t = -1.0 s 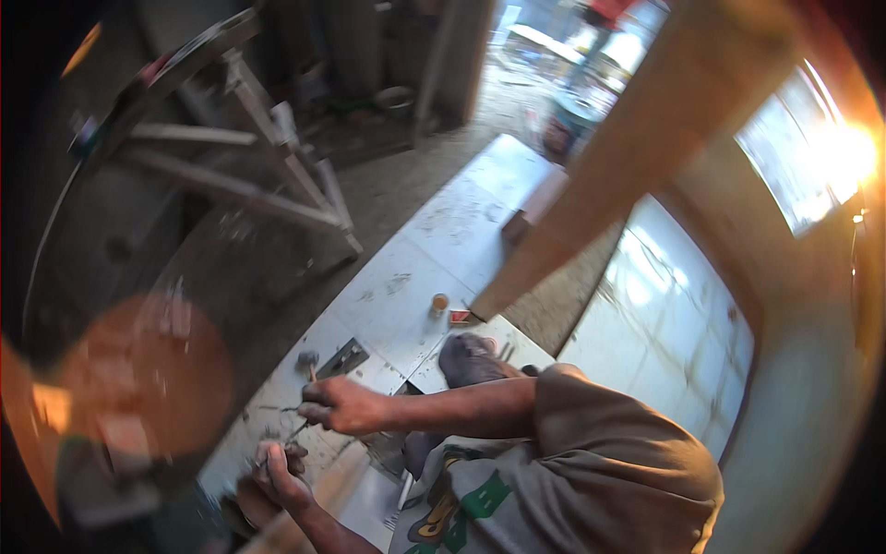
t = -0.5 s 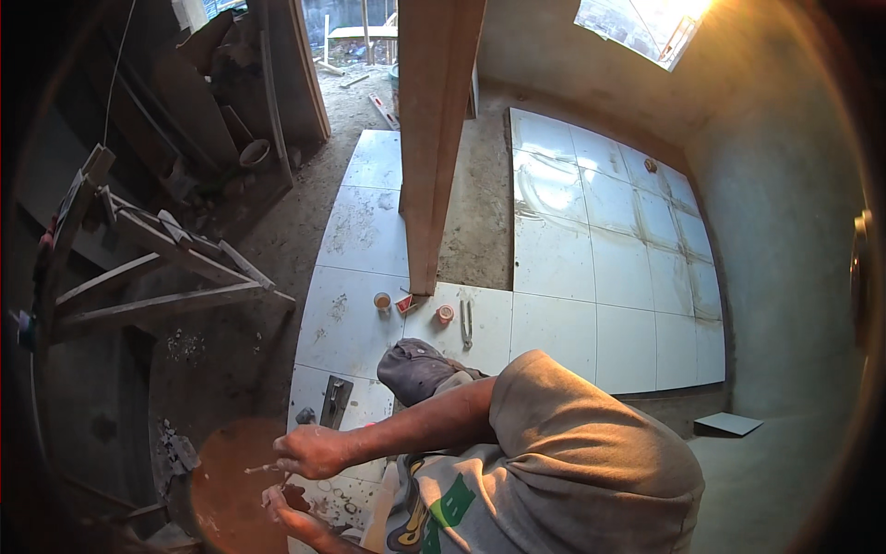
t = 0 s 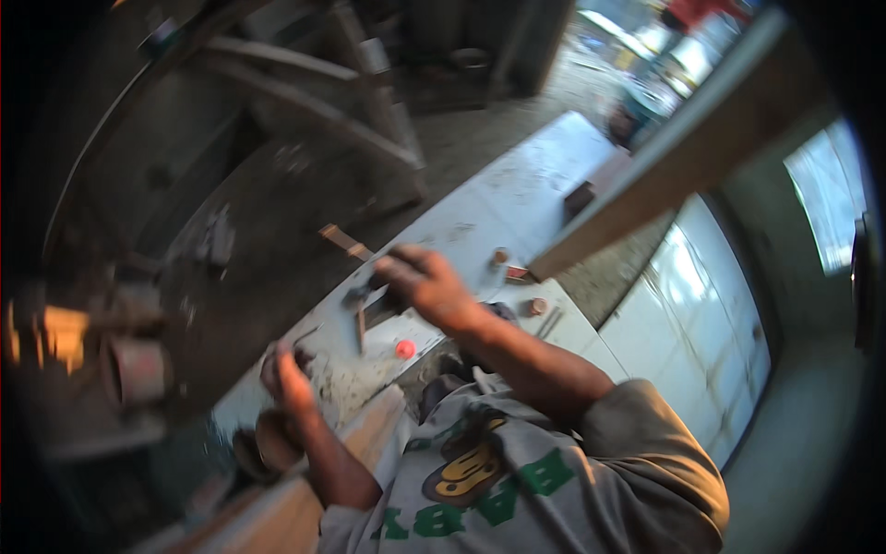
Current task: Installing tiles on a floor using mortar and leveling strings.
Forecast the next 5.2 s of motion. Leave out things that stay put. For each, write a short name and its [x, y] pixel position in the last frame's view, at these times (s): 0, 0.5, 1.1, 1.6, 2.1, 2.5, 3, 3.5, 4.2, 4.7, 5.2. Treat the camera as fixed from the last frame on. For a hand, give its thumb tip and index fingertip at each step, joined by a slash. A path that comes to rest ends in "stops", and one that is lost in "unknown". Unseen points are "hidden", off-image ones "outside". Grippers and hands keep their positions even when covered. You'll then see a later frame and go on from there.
dark metal spike with string wound on it: [296, 342] [287, 353] [231, 329] [145, 226] [139, 286] [130, 309] [148, 355] [134, 361] [134, 374] [139, 362] [118, 387]
thin metal stake tied to string: [352, 245] [282, 252] [184, 177] [154, 150] [136, 183] [113, 280] [130, 353] [140, 367] [144, 380] [143, 370] [111, 384]
thin leveling string: hidden hidden [244, 194] hidden hidden hidden [136, 319] hidden hidden [146, 350] [127, 352]
left hand: [277, 341]/[298, 350] [271, 353]/[291, 361] [225, 335]/[237, 333] [132, 237]/[143, 234] [135, 288]/[144, 283] [127, 313]/[134, 314] [144, 361]/[152, 355] [129, 364]/[136, 360] [131, 380]/[135, 372] [139, 370]/[142, 361] [110, 380]/[113, 382]
right hand: [375, 265]/[375, 283] [311, 249]/[314, 275] [217, 167]/[225, 175] [156, 140]/[162, 148] [141, 173]/[146, 179] [115, 264]/[122, 266] [125, 341]/[131, 338] [134, 351]/[137, 354] [145, 356]/[151, 367] [158, 349]/[161, 349] [153, 356]/[153, 354]

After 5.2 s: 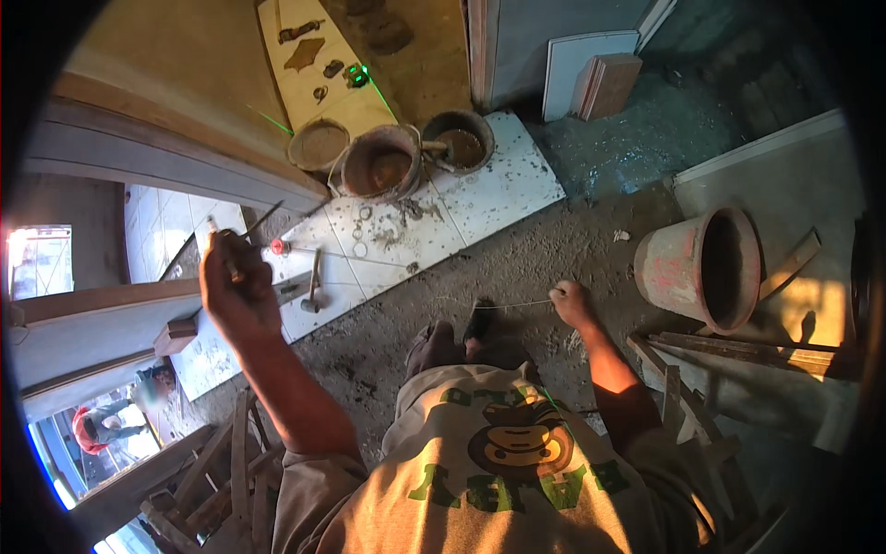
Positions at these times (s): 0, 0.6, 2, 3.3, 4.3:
dark metal spike with string wound on it: [255, 224] [247, 192] [425, 372] [409, 280] [317, 344]
thin metal stake tied to string: [215, 233] [207, 205] hidden hidden hidden
thin leveling string: [498, 306] hidden [423, 285] hidden [338, 304]
dark mortar bucket with wooden-handled tool: [458, 143] [458, 143] [454, 138] [581, 252] hidden
left hand: [211, 239]/[229, 236] [193, 212]/[211, 207] [430, 369]/[434, 381] [410, 272]/[408, 287] [299, 344]/[310, 349]
right hand: [552, 291]/[558, 294] [583, 261]/[587, 261] [486, 144]/[482, 152] [590, 254]/[591, 262] [479, 85]/[485, 91]

